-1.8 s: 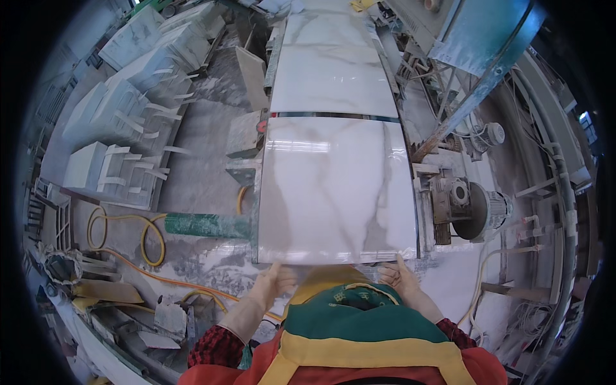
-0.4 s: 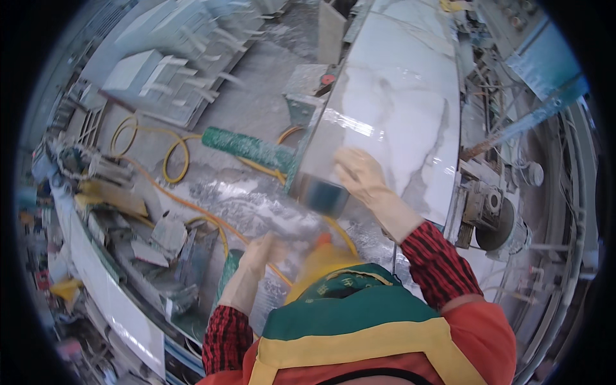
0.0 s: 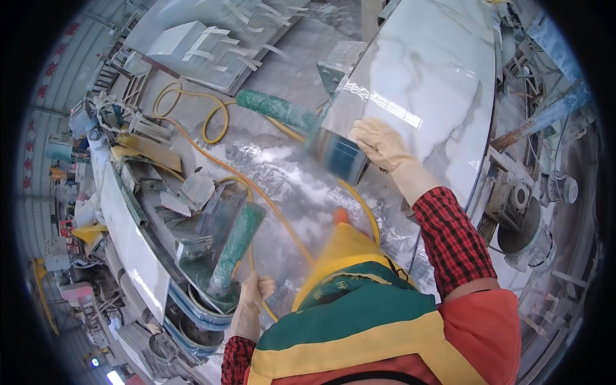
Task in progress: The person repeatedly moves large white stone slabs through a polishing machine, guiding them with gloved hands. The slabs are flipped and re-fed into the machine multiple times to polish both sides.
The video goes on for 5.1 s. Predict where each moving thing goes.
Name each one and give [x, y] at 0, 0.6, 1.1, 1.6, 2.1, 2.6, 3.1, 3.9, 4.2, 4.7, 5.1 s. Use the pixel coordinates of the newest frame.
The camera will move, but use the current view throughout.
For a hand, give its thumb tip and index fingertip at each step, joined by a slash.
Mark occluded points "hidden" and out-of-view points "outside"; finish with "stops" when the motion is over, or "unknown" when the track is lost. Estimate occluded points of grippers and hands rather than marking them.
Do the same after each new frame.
white marble slab with bold grey veins: [416, 116] [418, 106] [395, 85] stops
white marble slab with a tan edge: [142, 269] [142, 269] [142, 269] [142, 269] [156, 281] [160, 280] [154, 276] [168, 279] [167, 281] stops
left hand: [253, 270]/[268, 278] [257, 287]/[270, 293] [259, 340]/[269, 339] [249, 350]/[256, 345] [220, 356]/[225, 352] [178, 317]/[169, 312] [169, 307]/[160, 305] [174, 314]/[164, 308] [173, 315]/[163, 308] [174, 310]/[164, 305] [174, 310]/[165, 305]
right hand: [360, 142]/[356, 134] [457, 189]/[456, 178] [406, 205]/[404, 195] [233, 288]/[226, 284] [175, 278]/[167, 268] [177, 276]/[166, 268] [182, 276]/[172, 264] [153, 241]/[146, 231] [148, 237]/[142, 225] [179, 273]/[170, 258] [182, 282]/[174, 269]

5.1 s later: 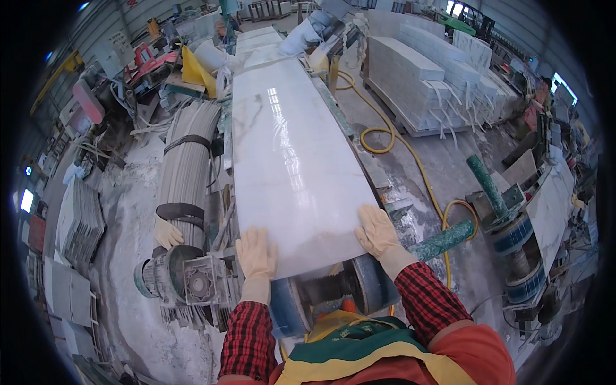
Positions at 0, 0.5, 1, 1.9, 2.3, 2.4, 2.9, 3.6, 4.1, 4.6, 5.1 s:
white marble slab with a tan edge: [302, 207] [305, 209] [304, 209] [306, 216] [306, 216] [307, 216] [308, 219] [309, 224] [310, 226] [310, 229] [312, 231]
left hand: [274, 246]/[263, 230] [277, 249]/[266, 233] [279, 253]/[268, 236] [281, 258]/[268, 240] [281, 260]/[269, 243] [281, 260]/[269, 244] [282, 263]/[270, 246] [282, 266]/[271, 253] [283, 269]/[272, 254] [283, 272]/[272, 256] [284, 275]/[274, 261]
right hand: [359, 229]/[362, 210] [356, 230]/[358, 206] [356, 233]/[359, 210] [358, 238]/[360, 214] [359, 239]/[361, 216] [359, 240]/[362, 216] [360, 242]/[363, 219] [362, 246]/[364, 223] [362, 249]/[365, 226] [363, 251]/[366, 228] [365, 253]/[367, 231]

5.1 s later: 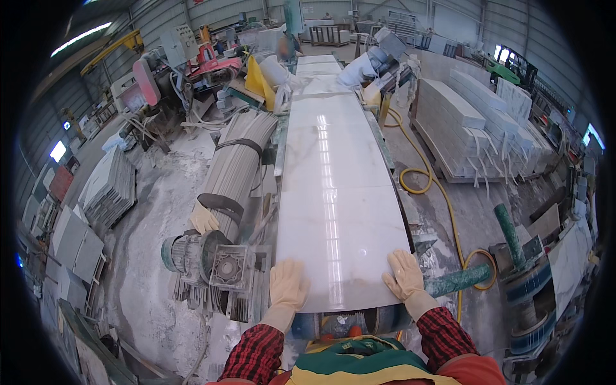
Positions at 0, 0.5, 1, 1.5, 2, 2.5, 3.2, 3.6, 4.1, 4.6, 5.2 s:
white marble slab with a tan edge: [343, 245] [343, 248] [342, 250] [341, 252] [339, 255] [342, 262] [341, 264] [344, 267] [344, 268] [345, 270] [345, 275]
left hand: [307, 281]/[301, 266] [307, 283]/[301, 268] [307, 286]/[301, 273] [309, 291]/[303, 274] [297, 328]/[295, 310] [295, 323]/[296, 308] [293, 300]/[295, 285] [293, 285]/[295, 271] [294, 240]/[295, 227] [292, 224]/[292, 211] [287, 300]/[289, 286]
right hand: [385, 276]/[392, 256] [386, 279]/[393, 259] [388, 280]/[394, 262] [391, 281]/[396, 263] [389, 284]/[395, 265] [389, 286]/[395, 268] [387, 297]/[389, 279] [388, 302]/[391, 282] [389, 305]/[391, 287] [387, 311]/[390, 293] [385, 310]/[388, 293]

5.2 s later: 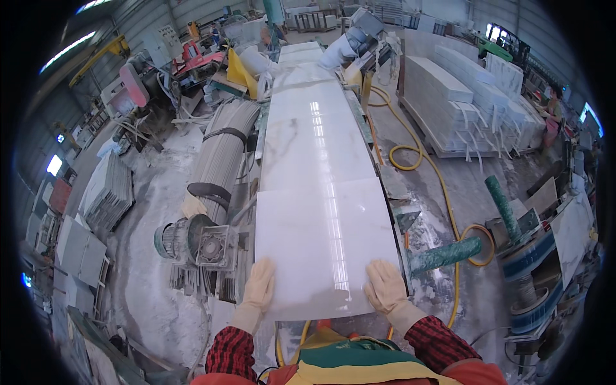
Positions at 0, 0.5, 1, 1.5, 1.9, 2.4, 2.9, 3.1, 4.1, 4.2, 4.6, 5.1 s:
white marble slab with a tan edge: [325, 250] [324, 252] [324, 259] [327, 265] [331, 252] [379, 249] [498, 264] [496, 283] [513, 290] [515, 291] [525, 283] [529, 278]
left hand: [271, 278]/[273, 264] [272, 324]/[273, 308] [256, 295]/[261, 281] [299, 208]/[301, 193] [307, 189]/[291, 194] [323, 178]/[303, 187] [460, 223]/[453, 233] [478, 241]/[467, 249] [516, 243]/[504, 246] [516, 244]/[505, 247] [506, 250]/[496, 257] [510, 253]/[508, 262]
right hand: [367, 285]/[369, 267] [367, 285]/[370, 270] [386, 303]/[392, 289] [348, 325]/[350, 334] [343, 321]/[346, 312] [389, 325]/[386, 318] [539, 319]/[533, 317] [533, 326]/[528, 328] [532, 326]/[523, 327] [525, 334]/[515, 336] [516, 338]/[510, 339] [516, 331]/[507, 328]

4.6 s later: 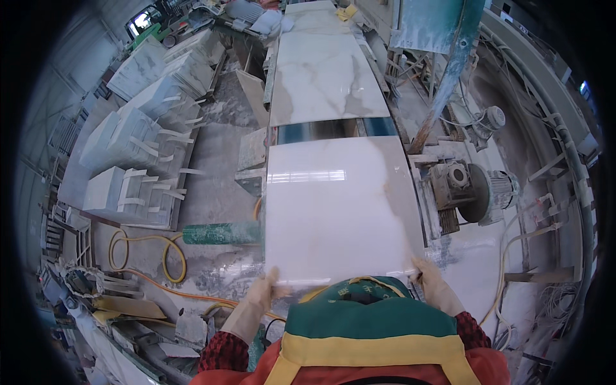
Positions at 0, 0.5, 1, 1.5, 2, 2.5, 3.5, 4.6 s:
white marble slab with a tan edge: [343, 206] [334, 193] [327, 187] [323, 177] [325, 168] [321, 178] [305, 261] [305, 261]
left hand: [275, 267]/[283, 273] [283, 258]/[292, 269] [284, 247]/[289, 262] [283, 235]/[292, 250] [281, 231]/[295, 245] [263, 248]/[278, 263] outside outside
right hand: [413, 258]/[410, 259] [405, 244]/[392, 256] [404, 231]/[391, 246] [403, 220]/[388, 236] [401, 218]/[387, 235] [394, 212]/[388, 239] [388, 296]/[390, 306] outside

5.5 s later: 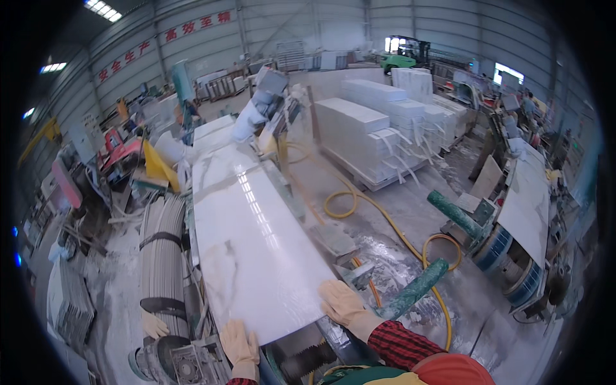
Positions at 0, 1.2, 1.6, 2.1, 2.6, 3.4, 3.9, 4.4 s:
white marble slab with a dark streak: [262, 269] [264, 281] [263, 283] [266, 286] [267, 290] [272, 296] stops
left hand: [253, 336]/[238, 323] [256, 341]/[242, 328] [252, 341]/[243, 329] [255, 344]/[245, 331] [255, 346]/[244, 333] [256, 350]/[247, 339] stops
right hand: [324, 303]/[322, 291] [324, 302]/[322, 294] [325, 303]/[322, 295] [327, 305]/[325, 298] [328, 307]/[327, 301] [331, 311]/[330, 305] [333, 314]/[333, 308] [331, 318]/[328, 306]

